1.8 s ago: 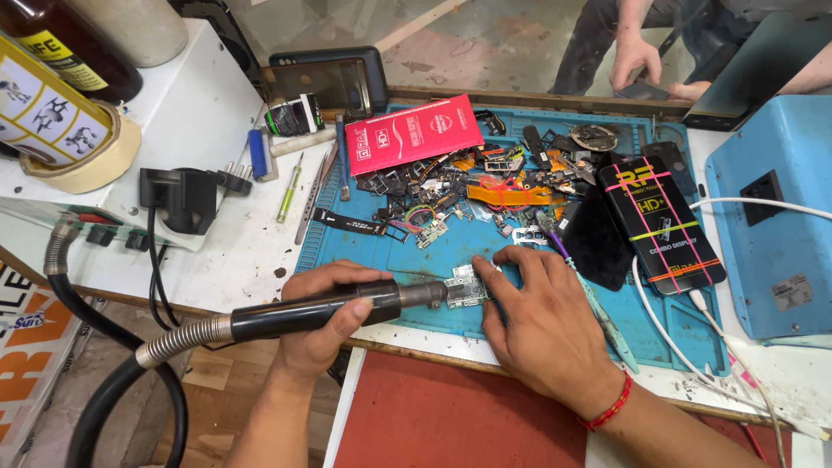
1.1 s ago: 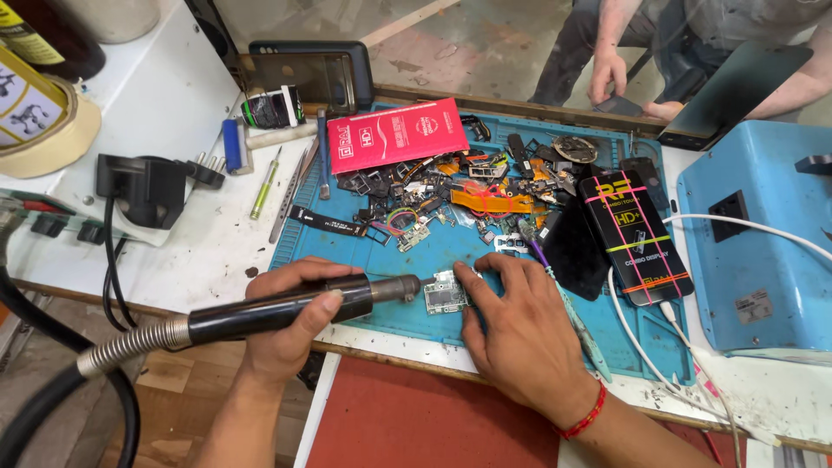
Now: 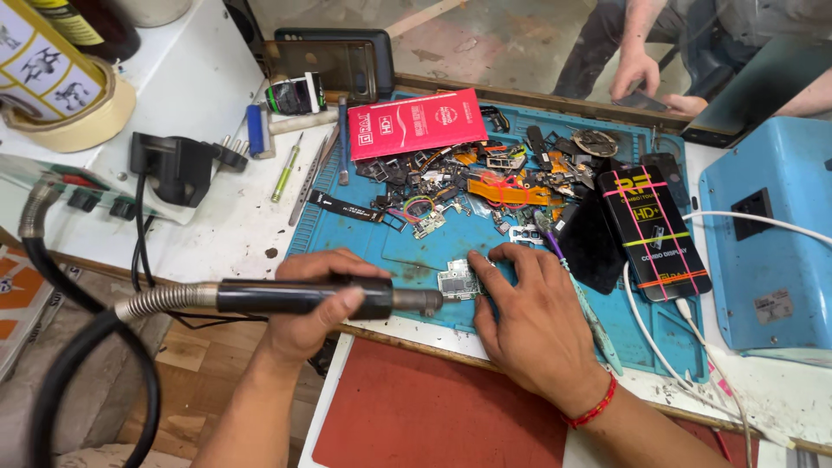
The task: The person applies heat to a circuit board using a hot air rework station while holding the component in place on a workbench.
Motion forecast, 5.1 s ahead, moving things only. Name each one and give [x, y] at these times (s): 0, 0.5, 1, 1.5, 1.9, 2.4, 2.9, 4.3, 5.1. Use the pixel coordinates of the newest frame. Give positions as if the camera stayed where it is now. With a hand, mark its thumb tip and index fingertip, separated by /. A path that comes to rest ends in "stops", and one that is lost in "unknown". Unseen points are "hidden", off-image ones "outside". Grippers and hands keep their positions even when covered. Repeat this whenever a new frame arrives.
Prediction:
left hand: [357, 297]/[373, 278] [365, 306]/[374, 278] [353, 305]/[366, 277] [368, 308]/[374, 280] [345, 285]/[353, 261] [349, 302]/[363, 279] [342, 291]/[355, 271] [357, 283]/[364, 262] [371, 307]/[381, 283]

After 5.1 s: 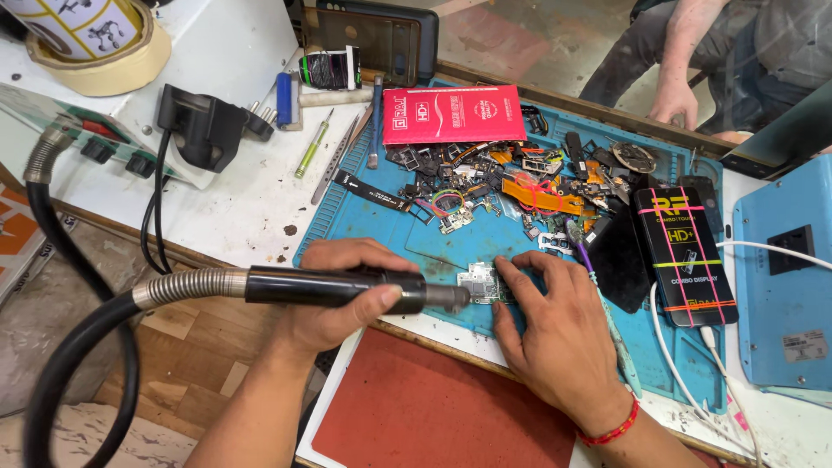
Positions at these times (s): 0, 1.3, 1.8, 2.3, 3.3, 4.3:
left hand: [396, 297]/[406, 273] [389, 292]/[400, 270] [392, 292]/[401, 272] [390, 280]/[397, 262] [394, 286]/[399, 266] [387, 293]/[402, 273]

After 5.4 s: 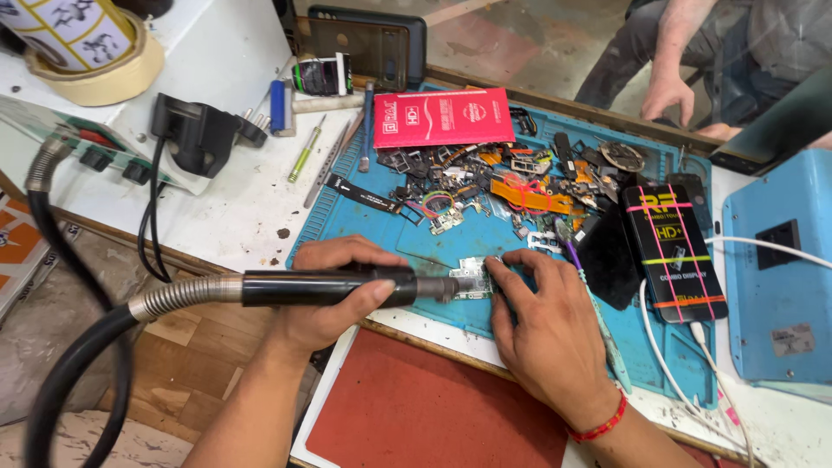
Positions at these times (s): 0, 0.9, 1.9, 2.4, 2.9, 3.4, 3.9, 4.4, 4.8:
left hand: [386, 287]/[393, 268] [387, 273]/[392, 253] [388, 296]/[397, 276] [389, 300]/[397, 275] [388, 281]/[391, 256] [389, 296]/[398, 269] [390, 302]/[398, 278] [380, 273]/[385, 248] [379, 284]/[394, 270]

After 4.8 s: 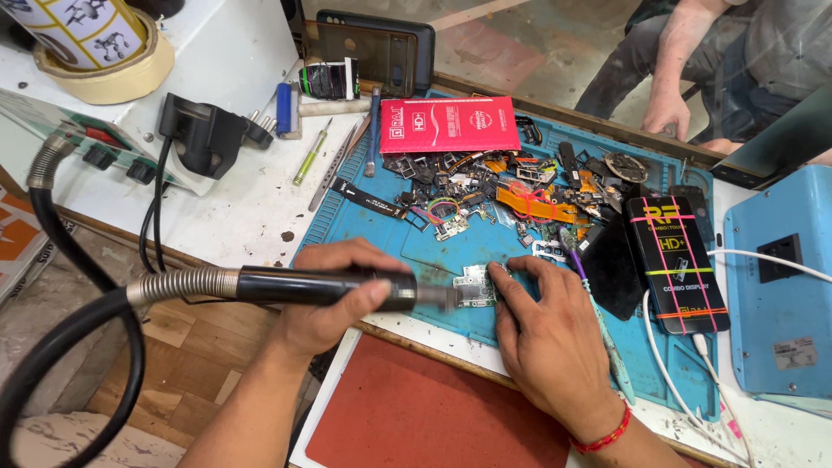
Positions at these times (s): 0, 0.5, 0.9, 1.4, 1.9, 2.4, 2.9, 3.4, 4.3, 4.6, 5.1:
left hand: [385, 289]/[399, 275] [388, 288]/[398, 264] [391, 303]/[404, 282] [380, 278]/[390, 254] [379, 276]/[388, 255] [372, 286]/[390, 267] [383, 289]/[394, 267] [379, 277]/[390, 260] [376, 279]/[383, 258] [380, 282]/[387, 262] [387, 298]/[399, 279]

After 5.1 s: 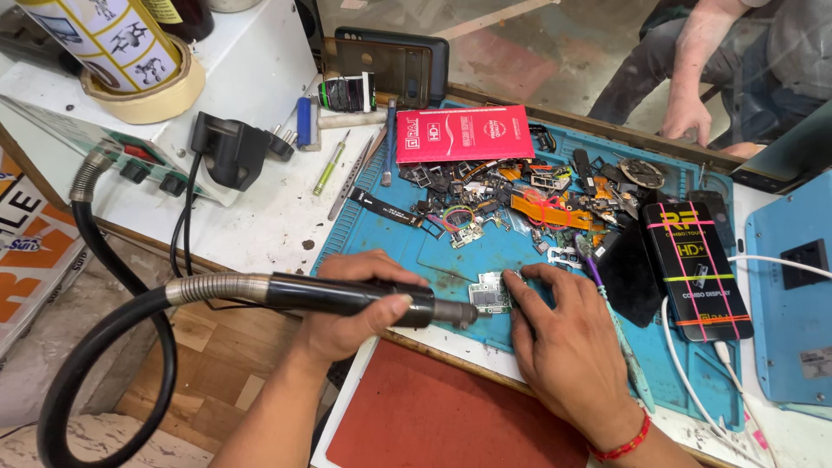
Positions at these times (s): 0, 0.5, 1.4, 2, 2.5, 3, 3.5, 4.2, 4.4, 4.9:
left hand: [405, 304]/[416, 286] [405, 303]/[414, 283] [405, 301]/[416, 281] [402, 298]/[413, 278] [406, 298]/[414, 276] stops

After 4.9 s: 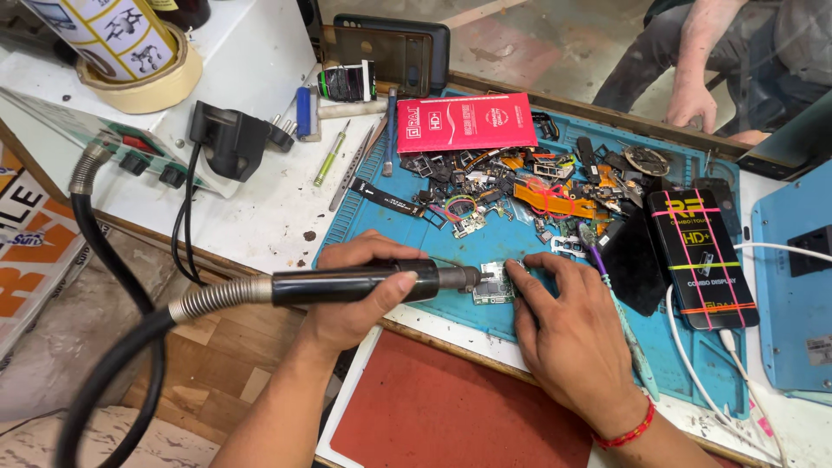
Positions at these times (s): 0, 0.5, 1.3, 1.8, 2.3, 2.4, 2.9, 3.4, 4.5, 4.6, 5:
left hand: [413, 281]/[418, 260] [419, 291]/[421, 270] [416, 293]/[418, 266] [409, 283]/[409, 265] [411, 289]/[416, 272] [412, 289]/[416, 272] [406, 286]/[410, 266] [402, 288]/[408, 274] [400, 286]/[407, 270] stops

